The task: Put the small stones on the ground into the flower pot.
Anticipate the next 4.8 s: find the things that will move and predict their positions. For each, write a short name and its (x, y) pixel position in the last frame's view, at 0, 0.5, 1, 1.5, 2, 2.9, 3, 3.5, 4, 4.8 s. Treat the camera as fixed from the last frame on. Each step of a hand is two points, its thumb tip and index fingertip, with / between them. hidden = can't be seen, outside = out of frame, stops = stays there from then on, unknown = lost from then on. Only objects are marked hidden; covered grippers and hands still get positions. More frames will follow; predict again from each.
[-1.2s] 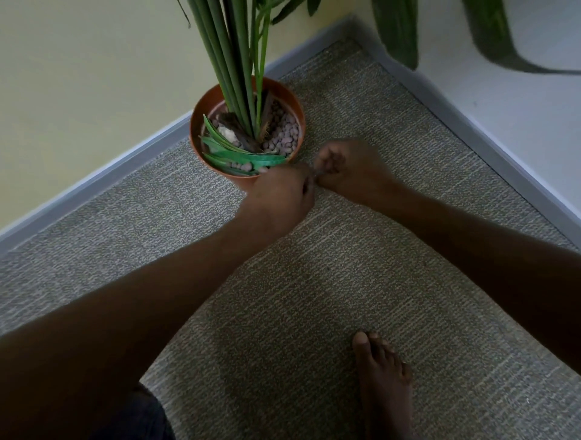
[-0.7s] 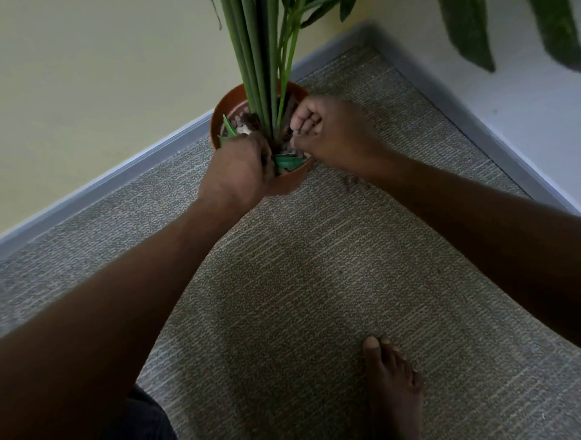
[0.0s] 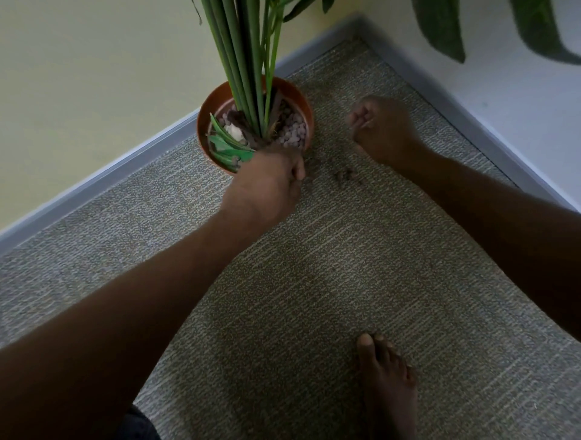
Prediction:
small brown stones: (344, 176) (344, 176) (350, 180) (342, 184) (345, 189) hidden hidden hidden hidden hidden
left hand: (293, 179)/(299, 178) (329, 173)/(335, 148) (334, 180)/(342, 171) (325, 178)/(330, 175) (324, 192)/(329, 191) (320, 206)/(328, 201) (320, 194)/(328, 186) (266, 152)/(273, 142) (227, 151)/(230, 129) (215, 152)/(202, 130)
right hand: (357, 131)/(351, 127) (355, 191)/(364, 167) (347, 187)/(346, 174) (343, 189)/(333, 183) (356, 192)/(344, 187) (356, 185)/(353, 179) (351, 160)/(348, 153) (287, 130)/(284, 120) (287, 129)/(280, 115) (303, 132)/(303, 136)

